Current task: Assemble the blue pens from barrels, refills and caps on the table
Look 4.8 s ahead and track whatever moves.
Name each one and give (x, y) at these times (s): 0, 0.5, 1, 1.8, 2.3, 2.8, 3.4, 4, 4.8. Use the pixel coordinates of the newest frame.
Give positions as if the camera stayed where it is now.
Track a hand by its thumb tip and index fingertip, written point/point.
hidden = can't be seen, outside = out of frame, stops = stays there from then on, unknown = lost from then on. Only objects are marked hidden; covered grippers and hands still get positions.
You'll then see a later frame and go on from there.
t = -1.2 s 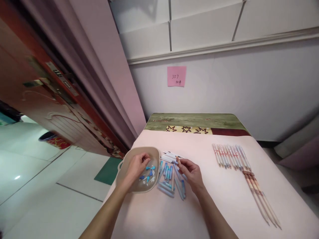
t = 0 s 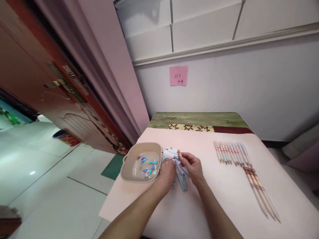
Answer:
peach upper pen barrel with orange end: (179, 155) (175, 158) (171, 162) (170, 162) (172, 161) (173, 159) (171, 159) (172, 159) (175, 162)
left hand: (171, 164)/(174, 164) (169, 154)/(169, 154) (169, 155)/(168, 155) (168, 162)/(172, 154) (150, 156)/(153, 153) (136, 169)/(138, 171) (148, 159)/(149, 161) (168, 154)/(173, 156) (173, 158)/(177, 157)
right hand: (181, 158)/(178, 155) (176, 161)/(174, 158) (172, 165)/(169, 164) (172, 165)/(169, 162) (172, 166)/(171, 162) (173, 164)/(172, 161) (172, 164)/(171, 160) (173, 164)/(173, 162) (176, 165)/(175, 163)

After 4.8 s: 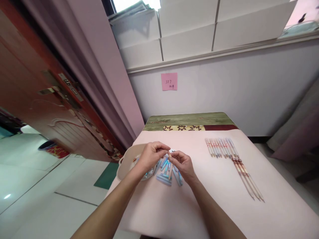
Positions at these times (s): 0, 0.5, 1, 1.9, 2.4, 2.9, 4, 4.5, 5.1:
peach upper pen barrel with orange end: (169, 155) (183, 146) (179, 145) (153, 155) (154, 153) (159, 157) (169, 162) (170, 161) (166, 167)
peach lower pen barrel: (170, 171) (170, 171) (172, 166) (158, 158) (161, 155) (166, 161) (176, 166) (178, 165) (189, 164)
white pen refill: hidden hidden hidden hidden (172, 149) (177, 151) (178, 154) (179, 160) (179, 158)
left hand: (168, 152)/(171, 151) (170, 170)/(171, 170) (170, 172)/(170, 171) (158, 164)/(159, 160) (160, 161)/(161, 158) (164, 165)/(165, 163) (175, 172)/(176, 171) (176, 172)/(178, 169) (175, 167)/(175, 165)
right hand: (170, 158)/(169, 157) (182, 149)/(183, 148) (181, 149)/(180, 147) (181, 149)/(180, 150) (180, 150)/(179, 150) (192, 149)/(192, 153) (182, 144)/(180, 147) (178, 152)/(179, 148) (187, 160)/(188, 160)

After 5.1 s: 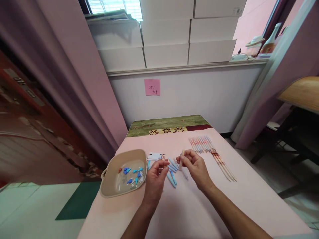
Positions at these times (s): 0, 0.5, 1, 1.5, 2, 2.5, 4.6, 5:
peach upper pen barrel with orange end: (160, 169) (157, 167) (156, 164) (163, 154) (166, 150) (164, 153) (173, 154) (175, 152)
peach lower pen barrel: (181, 161) (183, 156) (182, 159) (186, 158) (183, 156) (173, 157) (178, 170) (180, 166)
left hand: (169, 167)/(169, 165) (168, 162)/(168, 161) (168, 162)/(168, 159) (169, 152)/(166, 153) (173, 147)/(170, 149) (170, 149)/(166, 150) unknown
right hand: (180, 157)/(180, 158) (182, 157)/(179, 156) (181, 160)/(179, 158) (181, 157)/(182, 156) (179, 153)/(181, 155) (176, 152)/(176, 163) (176, 161)/(174, 163) (179, 157)/(177, 160)

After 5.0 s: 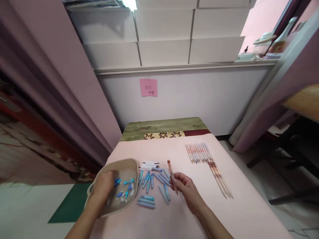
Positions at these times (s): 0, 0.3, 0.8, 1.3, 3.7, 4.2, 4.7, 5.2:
peach upper pen barrel with orange end: (170, 167) (165, 172) (162, 174) (166, 177) (211, 171) stops
peach lower pen barrel: (175, 185) (172, 186) (171, 188) (172, 190) (219, 189) stops
small orange pen cap: hidden (153, 164) (157, 166) (162, 171) (208, 165) stops
left hand: (111, 176)/(113, 177) (148, 162)/(147, 159) (156, 165)/(156, 162) (161, 169)/(160, 166) unknown
right hand: (173, 179)/(171, 180) (170, 186)/(169, 186) (170, 191)/(170, 192) (169, 193)/(171, 193) unknown

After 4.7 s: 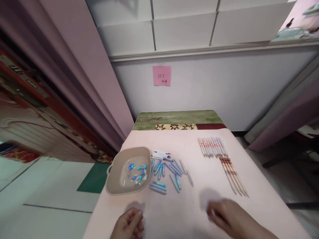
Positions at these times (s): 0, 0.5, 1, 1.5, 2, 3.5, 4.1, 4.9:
pale gray upper pen barrel: (183, 167) (183, 167) (183, 167) (183, 167) (183, 167) (183, 167) (186, 167) (192, 159)
left hand: (143, 208)/(142, 222) (158, 195)/(162, 195) (140, 197)/(141, 187) (131, 184)/(136, 182) (132, 185)/(137, 180) (159, 196)/(162, 189) (161, 205)/(168, 198) (168, 151)/(166, 146)
right hand: (209, 206)/(209, 207) (157, 157)/(160, 151) (161, 160)/(160, 154) (165, 153)/(162, 152) (166, 153)/(162, 151) (191, 184)/(191, 185) (188, 169)/(190, 171) (195, 164)/(193, 163)

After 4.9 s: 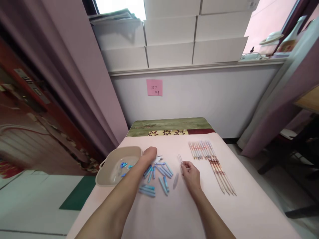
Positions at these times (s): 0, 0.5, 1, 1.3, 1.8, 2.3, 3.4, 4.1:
pale gray upper pen barrel: (180, 160) (179, 160) (171, 167) (167, 174) (161, 183) (147, 191) (155, 191) (153, 199)
pale gray tapered lower pen barrel: (176, 181) (176, 181) (176, 181) (176, 181) (176, 181) (177, 181) (168, 169) (161, 180)
white pen refill: hidden hidden (158, 158) (155, 159) (156, 168) (146, 178) (160, 181) hidden
left hand: (159, 154)/(158, 150) (160, 155)/(159, 152) (158, 156)/(156, 156) (154, 156)/(152, 156) (159, 172)/(161, 170) (145, 179)/(150, 172) (158, 191)/(157, 192) (160, 190)/(162, 191)
right hand: (183, 164)/(182, 165) (181, 164)/(180, 165) (175, 174)/(174, 175) (171, 181)/(172, 184) (161, 186)/(161, 185) (176, 180)/(182, 183) (172, 160)/(174, 161) (162, 170)/(167, 171)

